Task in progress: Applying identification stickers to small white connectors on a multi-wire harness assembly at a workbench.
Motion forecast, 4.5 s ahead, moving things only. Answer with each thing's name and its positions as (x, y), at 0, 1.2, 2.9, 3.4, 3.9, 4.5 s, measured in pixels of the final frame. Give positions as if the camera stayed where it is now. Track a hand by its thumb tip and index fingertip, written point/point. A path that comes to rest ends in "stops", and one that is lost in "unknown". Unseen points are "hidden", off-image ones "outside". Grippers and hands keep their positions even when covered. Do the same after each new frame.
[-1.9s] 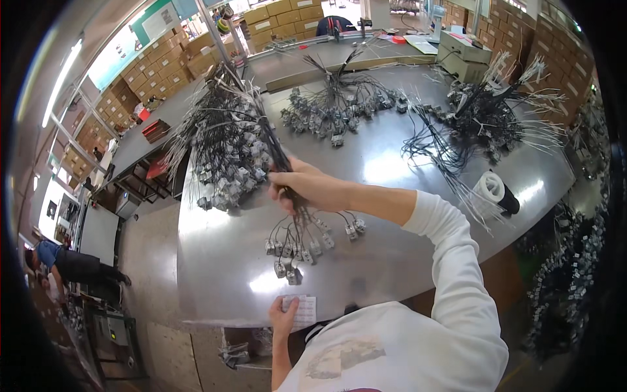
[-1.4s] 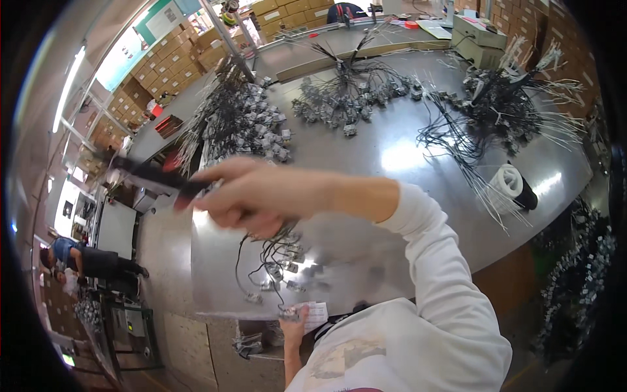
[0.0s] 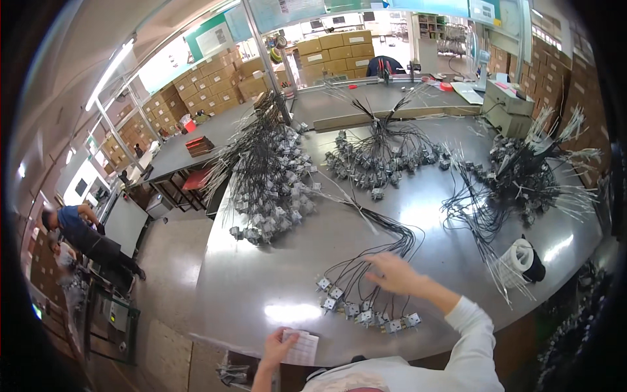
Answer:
black wire bundle with metal connectors: (382, 255) (372, 262) (392, 257) (385, 251) (385, 255) (390, 256)
white sticker sheet: (302, 348) (336, 350) (319, 337) (309, 331) (342, 354) (343, 348)
left hand: (297, 336)/(294, 332) (359, 319)/(359, 313) (333, 301)/(334, 293) (325, 295)/(328, 290) (371, 331)/(382, 312) (371, 321)/(378, 311)
right hand: (369, 277)/(368, 260) (374, 320)/(370, 302) (451, 312)/(449, 298) (451, 304)/(443, 287) (386, 326)/(384, 308) (433, 311)/(429, 293)

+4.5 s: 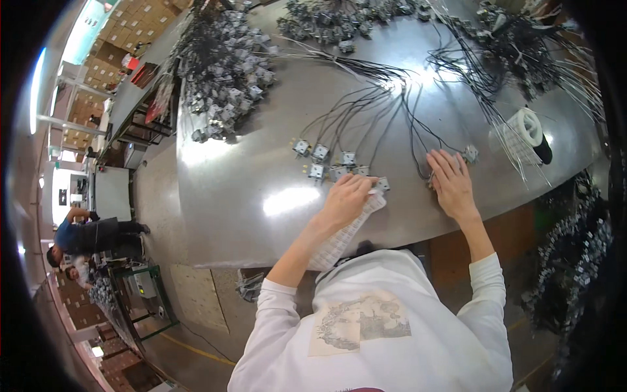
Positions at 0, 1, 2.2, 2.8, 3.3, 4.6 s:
black wire bundle with metal connectors: (377, 113) (361, 126) (343, 140) (343, 142) (336, 136) (323, 145)
white sticker sheet: (345, 233) (334, 247) (313, 246) (314, 247) (318, 239) (345, 231)
left hand: (370, 195)/(375, 182) (350, 212)/(355, 204) (319, 216)/(323, 212) (321, 216)/(326, 209) (322, 216)/(319, 214) (353, 190)/(355, 188)
right hand: (438, 178)/(431, 156) (384, 222)/(378, 199) (353, 227)/(346, 209) (379, 220)/(367, 198) (360, 203)/(358, 182) (369, 196)/(373, 190)

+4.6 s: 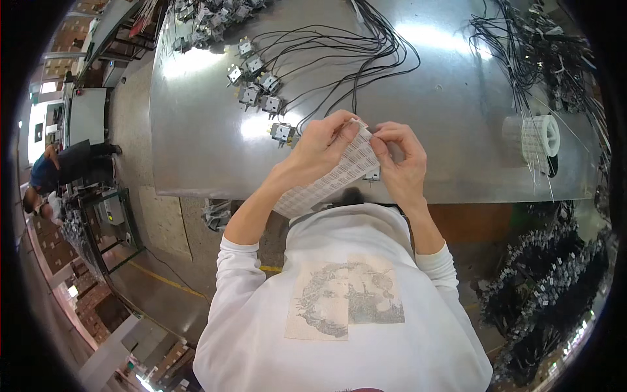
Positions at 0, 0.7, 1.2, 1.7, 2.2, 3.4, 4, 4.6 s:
white sticker sheet: (335, 174) (338, 179) (335, 168) (340, 167) (338, 169) (328, 201) (319, 212) (300, 200)
small white sticker: hidden (410, 108) (417, 100) (430, 94) (434, 90) (437, 110) (390, 120) (387, 126)
small white sticker: hidden (379, 135) (377, 120) (391, 106) (389, 113) (412, 119) (383, 129) hidden
left hand: (355, 128)/(356, 126) (354, 137)/(337, 149) (357, 132)/(351, 127) (360, 135)/(354, 127) (354, 135)/(353, 126) (355, 172)/(354, 166) (344, 193)/(347, 186) (355, 192)/(359, 181)
right hand: (372, 140)/(379, 135) (380, 145)/(411, 111) (367, 150)/(417, 105) (378, 138)/(430, 97) (380, 144)/(430, 94) (397, 158)/(437, 113) (386, 167)/(389, 123) (385, 168)/(386, 132)

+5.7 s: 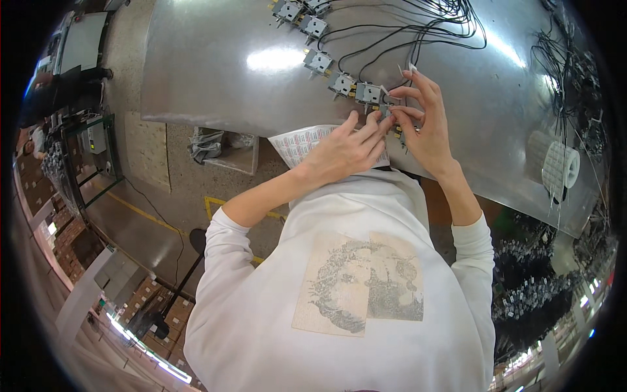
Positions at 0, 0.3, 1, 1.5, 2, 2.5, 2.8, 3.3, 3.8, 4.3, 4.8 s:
white sticker sheet: (309, 145) (310, 147) (305, 144) (302, 143) (295, 142) (296, 143) (296, 141) (298, 141) (293, 138) (290, 132) (284, 127)
small white sticker: (412, 68) (441, 61) (415, 40) (431, 22) (389, 26) (389, 30) (374, 43) (389, 10) (391, 16) (370, 17) hidden
small white sticker: (401, 72) (418, 57) (391, 58) (388, 40) (354, 53) (355, 55) (347, 57) (344, 60) (342, 63) hidden hidden
left hand: (371, 148)/(376, 131) (373, 147)/(380, 129) (359, 135)/(357, 123) (366, 130)/(363, 117) (341, 126)/(336, 117) (347, 128)/(340, 121) (347, 126)/(341, 117) (350, 125)/(347, 117) (350, 125)/(348, 117) (334, 102)/(328, 95) (333, 89)/(330, 76)
right hand: (401, 112)/(410, 70) (396, 101)/(431, 59) (381, 93)/(417, 46) (374, 79)/(427, 29) (349, 81)/(387, 34) (352, 82)/(386, 36) (351, 85)/(367, 46) (349, 69)/(389, 14) (343, 64)/(393, 27) (336, 65)/(375, 25) (336, 32)/(348, 12)

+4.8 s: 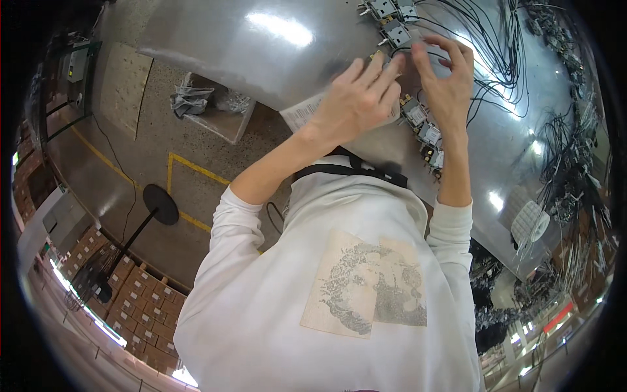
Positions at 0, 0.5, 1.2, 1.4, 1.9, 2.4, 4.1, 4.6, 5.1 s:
black wire bundle with metal connectors: (470, 54) (470, 54) (470, 54) (470, 54) (470, 54) (470, 54) (491, 78) (508, 91) (508, 91)
white sticker sheet: (313, 113) (321, 103) (331, 103) (350, 111) (351, 112) (350, 112) (354, 144) (369, 122) (395, 126)
left hand: (381, 95)/(383, 81) (385, 69)/(384, 61) (387, 67)/(391, 55) (393, 71)/(396, 57) (390, 74)/(391, 62) (391, 75)/(392, 63) (383, 130)/(404, 116) (411, 93)/(403, 81) (449, 100)/(453, 89)
right hand: (414, 46)/(431, 33) (406, 43)/(412, 42) (430, 39)/(440, 49) (420, 24)/(425, 24) (387, 1)/(392, 1) outside (447, 173)/(452, 160) (461, 173)/(486, 158) (443, 123)/(465, 110)

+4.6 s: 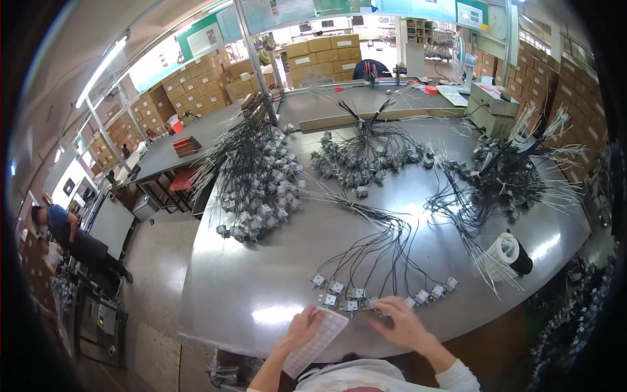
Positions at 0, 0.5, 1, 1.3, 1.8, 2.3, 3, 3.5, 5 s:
left hand: (323, 315)/(319, 312) (330, 305)/(331, 297) (329, 308)/(330, 301) (328, 307)/(329, 299) (328, 312)/(329, 304) (323, 319)/(324, 313) (326, 321)/(325, 319) (326, 320)/(325, 320) (322, 326)/(324, 320)
right hand: (375, 326)/(374, 306) (343, 315)/(351, 298) (343, 318)/(347, 305) (343, 318)/(347, 304) (344, 319)/(351, 301) (334, 332)/(338, 312) (334, 333)/(338, 319) (337, 330)/(341, 318) (335, 332)/(336, 321)

